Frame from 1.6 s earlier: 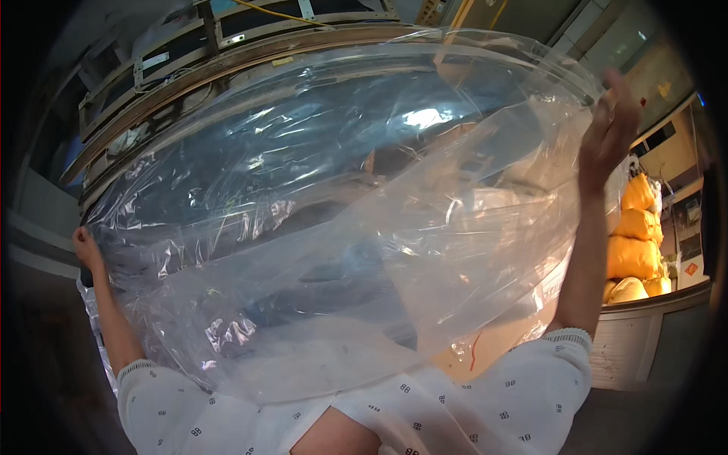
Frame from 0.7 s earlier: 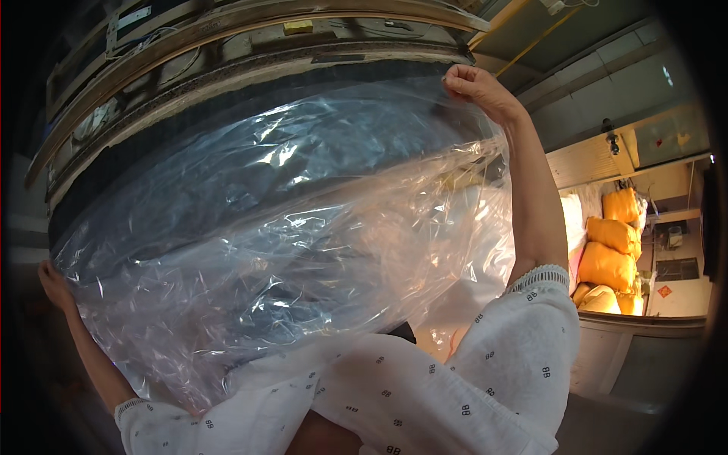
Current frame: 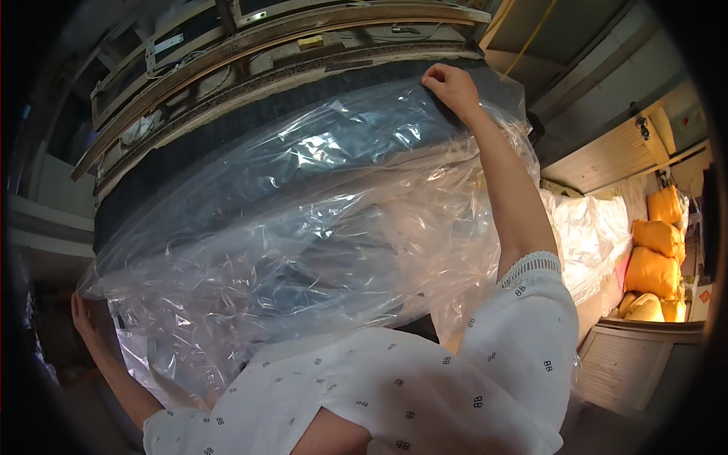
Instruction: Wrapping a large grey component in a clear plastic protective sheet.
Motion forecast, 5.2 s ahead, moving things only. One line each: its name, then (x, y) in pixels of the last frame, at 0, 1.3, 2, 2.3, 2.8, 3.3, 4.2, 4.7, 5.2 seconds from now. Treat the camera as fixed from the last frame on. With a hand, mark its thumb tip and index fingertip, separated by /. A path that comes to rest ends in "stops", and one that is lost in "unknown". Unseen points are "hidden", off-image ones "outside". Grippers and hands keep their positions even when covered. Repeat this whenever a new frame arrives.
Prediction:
clear plastic sheet: (313, 222) (263, 218) (285, 189) (306, 188) (326, 213) (362, 212) (340, 209) (265, 255) (263, 272)
left hand: (79, 293)/(78, 287) (110, 170)/(111, 171) (90, 188)/(95, 186) (96, 195)/(100, 195) (80, 262)/(74, 270) (151, 151)/(151, 134) (191, 224)/(190, 228) (126, 299)/(127, 301) (148, 338)/(145, 334)
right hand: (429, 82)/(432, 80) (478, 48)/(481, 50) (490, 44)/(493, 45) (455, 43)/(459, 48) (490, 198)/(514, 176) (503, 190)/(505, 183) (436, 72)/(439, 70) (330, 105)/(335, 99) (309, 106)/(316, 96)

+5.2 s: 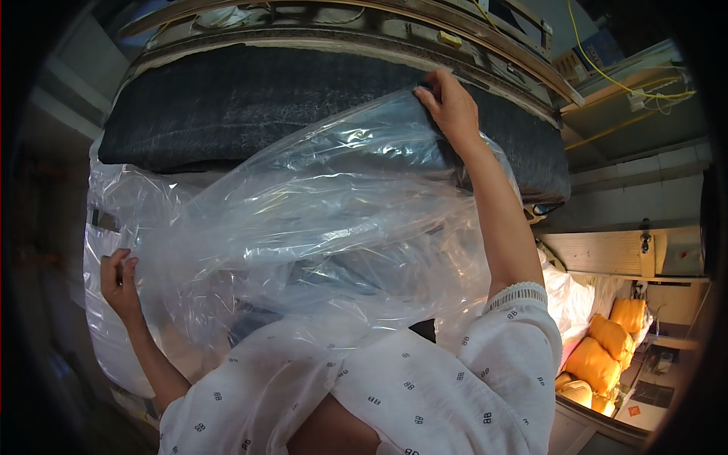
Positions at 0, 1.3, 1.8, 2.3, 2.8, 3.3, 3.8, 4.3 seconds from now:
clear plastic sheet: (318, 233) (337, 164) (338, 157) (366, 183) (420, 261) (374, 250) (380, 244) (322, 230)
left hand: (130, 262)/(128, 257) (199, 36)/(188, 48) (178, 41)/(174, 53) (133, 77)/(131, 75) (527, 190)/(540, 184) (457, 244)/(474, 227) (177, 240)/(180, 237) (51, 95)/(54, 87)
right hand: (422, 91)/(430, 86) (489, 72)/(503, 81) (511, 70)/(509, 83) (533, 118)/(522, 123) (548, 230)/(530, 223) (470, 256)/(465, 224) (563, 179)/(557, 174) (596, 255)/(597, 241)

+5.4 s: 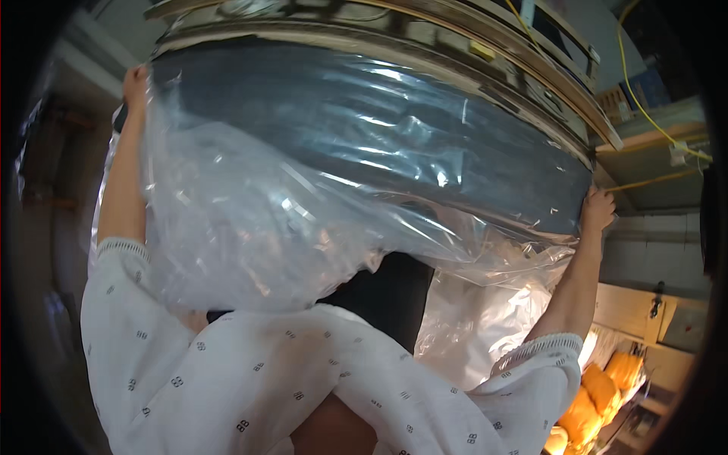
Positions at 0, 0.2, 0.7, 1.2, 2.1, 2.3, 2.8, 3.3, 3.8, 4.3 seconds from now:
clear plastic sheet: (318, 182) (301, 188) (297, 197) (350, 175) (378, 208) (376, 208) (356, 217) (345, 223) (328, 181) (339, 153)
left hand: (150, 64)/(147, 64) (154, 62)/(146, 61) (164, 57)/(163, 57) (165, 52)/(164, 53) (126, 81)/(124, 79) (127, 84)/(125, 83) (122, 85)/(119, 86) (65, 134)/(70, 124) (171, 52)/(174, 52) (195, 27)/(195, 27)
right hand: (599, 183)/(602, 182) (564, 206)/(536, 223) (513, 296)/(501, 263) (358, 259)/(356, 240) (534, 254)/(570, 235) (558, 213)/(579, 200) (541, 236)/(537, 237) (543, 207)/(546, 206) (612, 173)/(613, 173) (593, 153)/(594, 154)

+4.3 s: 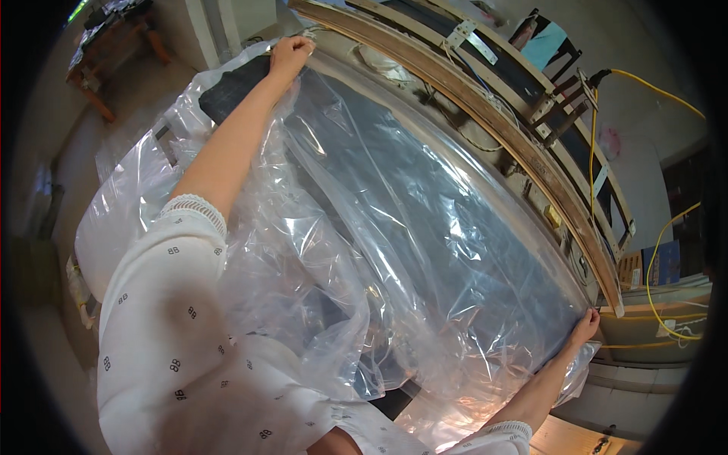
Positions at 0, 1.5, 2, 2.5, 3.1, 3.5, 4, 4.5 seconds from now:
clear plastic sheet: (392, 250) (426, 311) (441, 339) (451, 344) (440, 325) (421, 339) (427, 343) (416, 339)
left hand: (315, 49)/(314, 48) (190, 54)/(184, 48) (426, 220)/(429, 210) (434, 220)/(426, 215) (297, 172)/(300, 170) (221, 193)/(229, 187) (227, 205)/(235, 198) (229, 256)/(235, 248)
right hand: (591, 309)/(591, 309) (527, 374)/(538, 365) (534, 425)/(539, 421) (537, 364)/(534, 360) (555, 323)/(557, 325) (551, 316)/(550, 315) (547, 322)/(547, 321) (548, 298)/(555, 294)

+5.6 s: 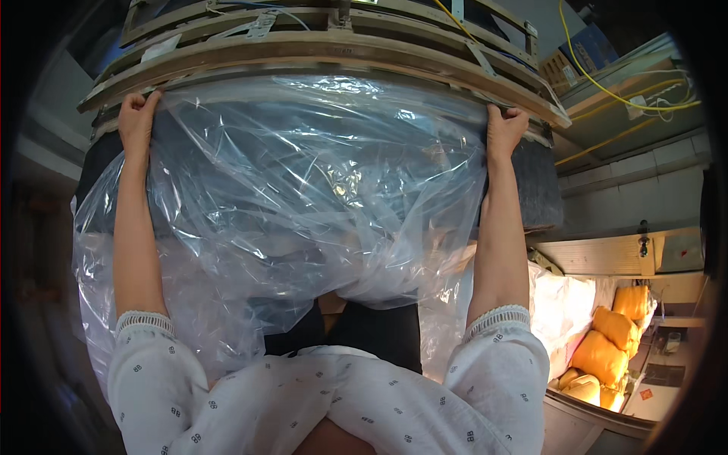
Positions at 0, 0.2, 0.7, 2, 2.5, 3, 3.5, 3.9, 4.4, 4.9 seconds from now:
clear plastic sheet: (313, 199) (311, 202) (293, 204) (302, 231) (306, 232) (306, 230) (310, 225) (287, 205) stops
clear plastic sheet: hidden hidden hidden (125, 314) (112, 324) (110, 329) (119, 334) (111, 337) (130, 324) (127, 318)
left hand: (160, 90)/(150, 103) (147, 98)/(141, 109) (117, 127)/(124, 128) (117, 230)/(112, 231) (92, 301)/(90, 294) (109, 271)/(106, 267) (112, 293)/(123, 288) (113, 301)/(116, 293) (103, 423)/(101, 428) (106, 273)/(107, 278)
right hand: (494, 105)/(509, 112) (502, 108)/(513, 116) (504, 101)/(498, 105) (472, 153)/(470, 130) (474, 152)/(472, 131) (478, 151)/(475, 130) (478, 147)/(475, 128) (460, 104)/(453, 83) outside unknown

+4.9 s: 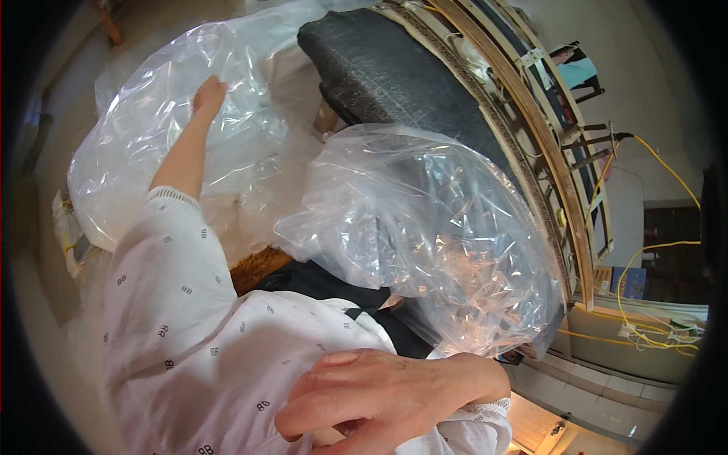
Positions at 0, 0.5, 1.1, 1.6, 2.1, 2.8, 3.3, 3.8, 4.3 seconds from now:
clear plastic sheet: (193, 131) (179, 143) (184, 162) (225, 196) (391, 281) (478, 413) (514, 391) (497, 410) (455, 427)
left hand: (225, 82)/(216, 85) (222, 156)/(229, 165) (90, 190)/(91, 182) (299, 148)/(319, 132) (429, 441)/(489, 443) (563, 418)/(569, 414) (608, 334)/(611, 323) (606, 336)/(609, 328) (533, 373)/(527, 367)
right hand: outside (300, 135)/(297, 121) (351, 153)/(350, 159) (462, 359)/(431, 355) (535, 387)/(558, 361) outside outside outside outside

